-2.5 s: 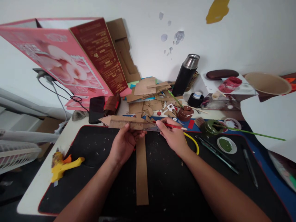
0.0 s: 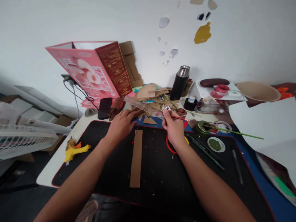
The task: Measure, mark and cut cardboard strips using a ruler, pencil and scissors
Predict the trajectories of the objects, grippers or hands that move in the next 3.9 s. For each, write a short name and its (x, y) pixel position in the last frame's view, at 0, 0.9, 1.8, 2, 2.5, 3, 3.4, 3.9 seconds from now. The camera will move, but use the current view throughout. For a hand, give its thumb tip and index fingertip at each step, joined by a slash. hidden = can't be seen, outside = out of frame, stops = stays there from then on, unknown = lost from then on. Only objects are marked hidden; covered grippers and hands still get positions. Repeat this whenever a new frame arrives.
metal ruler: (144, 107) (137, 117) (136, 118) (139, 119) (136, 118) (136, 104) (150, 117) (148, 118)
red pencil: (176, 118) (167, 122) (166, 123) (171, 122) (171, 118) (168, 120) (167, 120) (165, 122)
rectangular cardboard strip: (136, 158) (142, 155) (144, 146) (129, 123) (135, 109) (134, 106) (145, 116) (142, 116)
pointed cardboard piece: (133, 115) (128, 119) (128, 119) hidden hidden hidden hidden hidden
left hand: (136, 121)/(138, 115) (141, 160)/(148, 150) (130, 143)/(128, 142) (115, 124)/(112, 121) (116, 110)/(114, 109) (122, 112)/(118, 110) (132, 120)/(129, 117) (134, 121)/(134, 118)
right hand: (163, 108)/(164, 116) (154, 115)/(155, 122) (152, 116)/(155, 123) (157, 115)/(160, 123) (155, 113)/(159, 121) (160, 113)/(156, 120) (155, 111)/(157, 127) (153, 112)/(156, 128)

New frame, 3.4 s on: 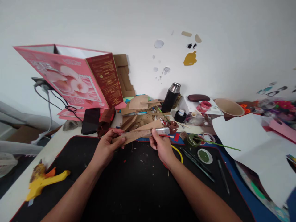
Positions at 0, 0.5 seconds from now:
left hand: (126, 138)/(122, 133) (128, 139)/(128, 134)

